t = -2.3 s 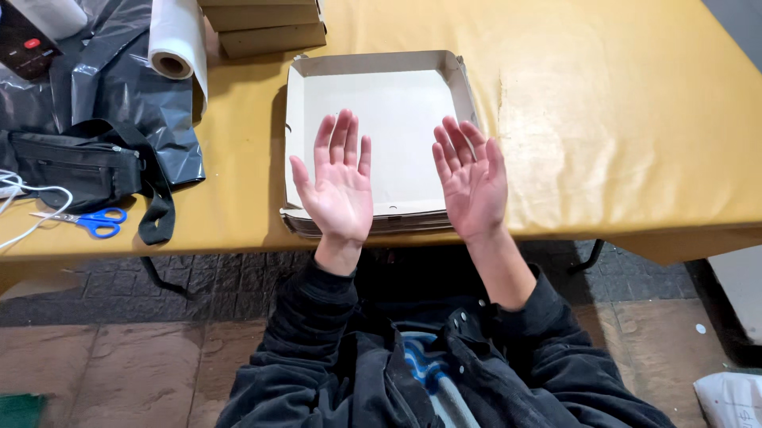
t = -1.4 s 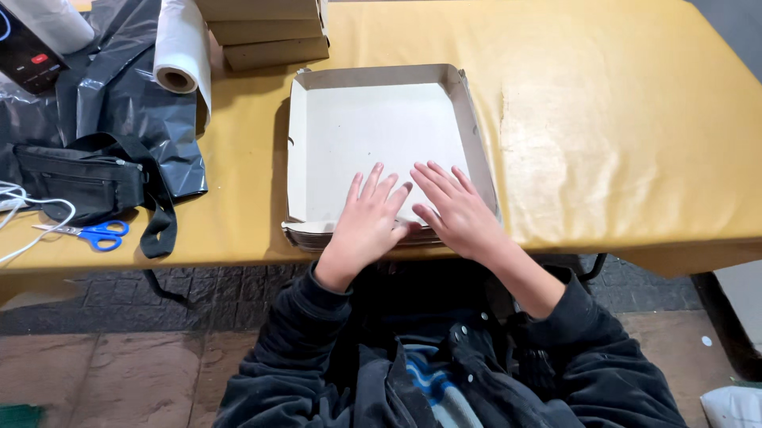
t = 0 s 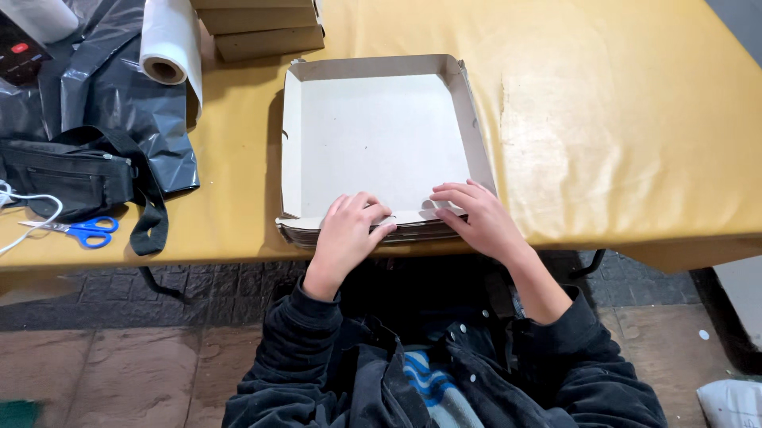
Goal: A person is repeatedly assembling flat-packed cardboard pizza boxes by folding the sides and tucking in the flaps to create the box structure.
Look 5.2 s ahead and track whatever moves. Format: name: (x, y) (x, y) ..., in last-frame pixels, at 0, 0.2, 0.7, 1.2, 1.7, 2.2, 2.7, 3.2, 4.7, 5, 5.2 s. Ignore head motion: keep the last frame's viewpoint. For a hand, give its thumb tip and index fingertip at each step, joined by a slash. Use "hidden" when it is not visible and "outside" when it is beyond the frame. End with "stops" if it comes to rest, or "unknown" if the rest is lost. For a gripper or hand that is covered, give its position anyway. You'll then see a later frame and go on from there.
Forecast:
left hand: (391, 227)/(388, 216) (392, 224)/(388, 217) (394, 207)/(385, 207) (395, 199)/(391, 201) (395, 200)/(392, 202) (395, 205)/(391, 205) (366, 212)/(363, 206) (301, 214)/(304, 214) (398, 249)/(396, 240) (401, 256)/(398, 237) (401, 256)/(394, 240)
right hand: (437, 211)/(431, 197) (461, 194)/(454, 184) (496, 189)/(487, 179) (500, 185)/(493, 174) (494, 184)/(491, 176) (485, 190)/(481, 173) (479, 190)/(475, 180) (476, 201)/(476, 195) (409, 252)/(401, 246) (407, 248)/(401, 243) (403, 250)/(399, 246)

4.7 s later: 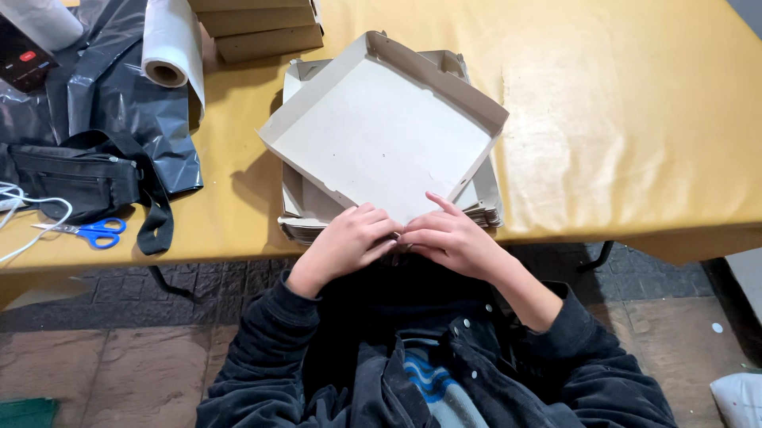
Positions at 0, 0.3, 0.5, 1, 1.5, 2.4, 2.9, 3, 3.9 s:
left hand: (398, 244)/(396, 235) (401, 251)/(397, 232) (401, 251)/(394, 235) (391, 246)/(385, 232) (350, 221)/(347, 213) (320, 222)/(326, 219) (364, 262)/(381, 246) (370, 267)/(391, 251) (406, 241)/(400, 235)
right hand: (408, 247)/(400, 241) (407, 243)/(400, 238) (402, 245)/(398, 241) (399, 247)/(396, 242) (409, 248)/(409, 240) (464, 213)/(454, 196) (482, 183)/(484, 160) (481, 178)/(493, 155) (414, 249)/(408, 245)

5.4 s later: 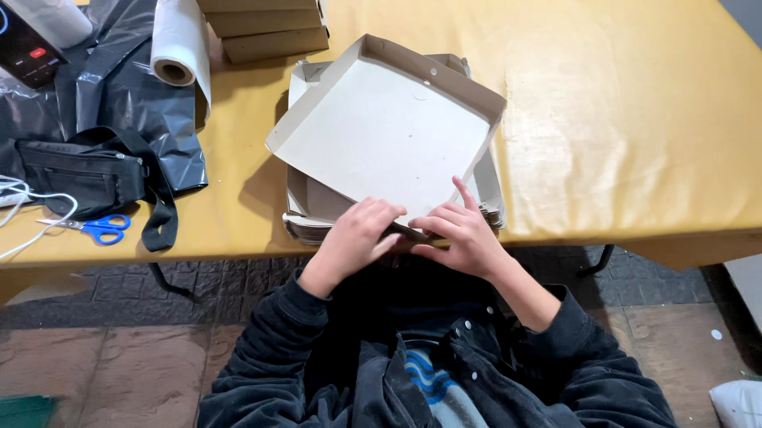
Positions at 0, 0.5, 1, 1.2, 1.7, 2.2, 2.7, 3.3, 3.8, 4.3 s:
open cardboard pizza box tray: (389, 133) (402, 140) (413, 134) (408, 139) (409, 148) (406, 146) (406, 145) (407, 144) (412, 140) (389, 155)
left hand: (399, 236)/(404, 210) (347, 211)/(343, 204) (354, 227)/(351, 221) (360, 242)/(366, 233) (412, 263)/(419, 251) (410, 257)/(403, 241) (398, 250)/(405, 234) (396, 242)/(392, 233) (381, 227)/(380, 217) (393, 238)/(392, 231)
right hand: (409, 246)/(411, 225) (446, 234)/(446, 229) (503, 195)/(504, 185) (510, 181)/(511, 171) (495, 187)/(478, 168) (427, 252)/(403, 240) (419, 257)/(402, 253) (405, 255)/(402, 246) (419, 254)/(408, 241) (443, 244)/(440, 235)

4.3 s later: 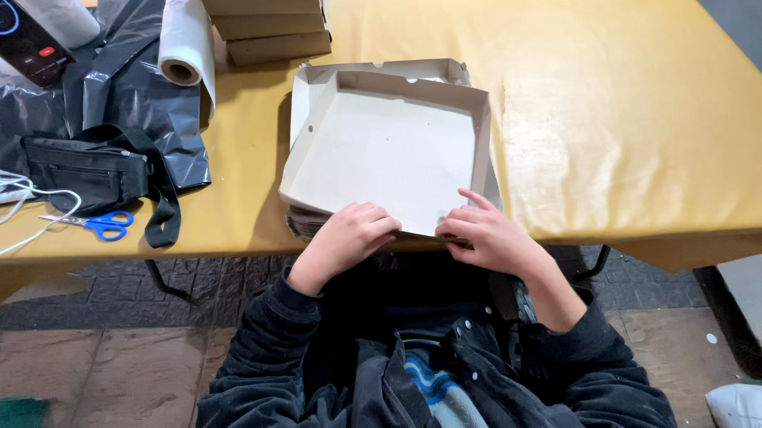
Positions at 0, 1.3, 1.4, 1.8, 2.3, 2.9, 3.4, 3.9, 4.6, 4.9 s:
open cardboard pizza box tray: (392, 156) (405, 148) (408, 149) (412, 147) (411, 145) (412, 138) (412, 140) (458, 112) (551, 117) (608, 121)
left hand: (396, 237)/(394, 231) (400, 255)/(396, 250) (401, 255)/(399, 245) (407, 250)/(403, 243) (410, 243)/(406, 239) (399, 221)/(402, 218) (397, 223)/(398, 213) (360, 202)/(354, 187) (464, 195)/(459, 191) (534, 194)/(521, 196)
right hand: (444, 244)/(441, 234) (455, 225)/(439, 204) (423, 247)/(420, 231) (412, 254)/(411, 252) (415, 249)/(414, 244) (423, 230)/(423, 224) (421, 237)/(425, 229) (533, 186)/(529, 175) (628, 194)/(642, 187) (686, 196)/(708, 183)

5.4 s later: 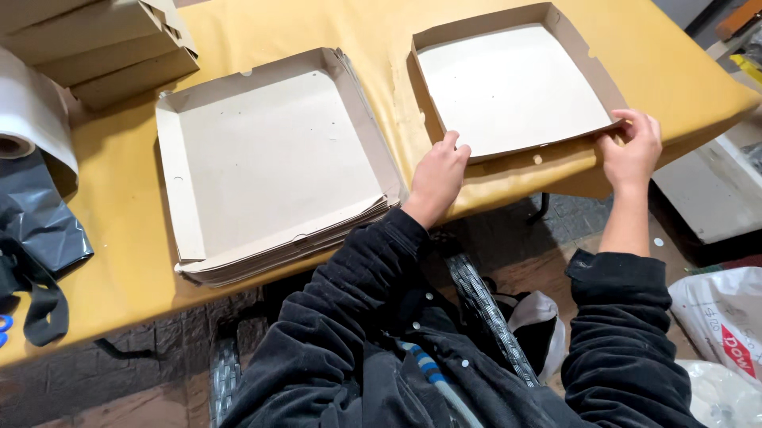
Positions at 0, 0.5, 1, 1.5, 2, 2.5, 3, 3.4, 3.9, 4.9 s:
left hand: (449, 162)/(458, 166) (445, 185)/(457, 169) (333, 234)/(331, 221) (287, 243)/(293, 240) (281, 235)/(277, 235) (284, 243)/(283, 240) (283, 250)/(277, 234) (281, 250)/(279, 236) (278, 229)/(277, 227) (319, 228)/(324, 228)
right hand: (604, 129)/(612, 111) (602, 142)/(620, 112) (471, 163)/(470, 139) (399, 205)/(391, 192) (398, 201)/(391, 190) (396, 194)/(391, 188) (392, 194)/(388, 181) (390, 190)/(387, 173) (399, 191)/(388, 176) (390, 198)/(388, 184)

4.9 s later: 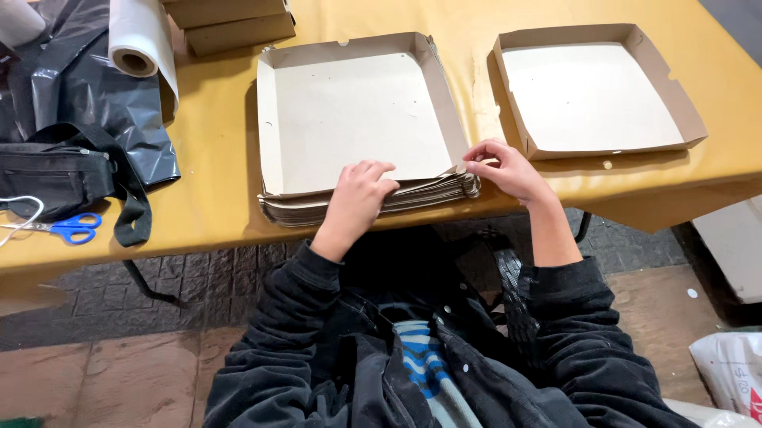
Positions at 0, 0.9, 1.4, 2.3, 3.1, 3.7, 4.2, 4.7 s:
open cardboard pizza box tray: (357, 115) (355, 115) (353, 115) (357, 115) (366, 117) (373, 140) (366, 140) (361, 134)
left hand: (389, 188)/(393, 191) (423, 181)/(427, 181) (425, 176)/(431, 175) (427, 163)/(438, 158) (370, 195)/(376, 175) (345, 244)/(346, 243) (394, 243)/(393, 234) (388, 236)/(395, 220)
right hand: (465, 171)/(464, 159) (458, 173)/(458, 165) (456, 182)/(458, 176) (464, 156)/(464, 150) (473, 150)/(477, 147) (496, 140)/(498, 137) (460, 163)/(454, 132) (402, 235)/(399, 225)

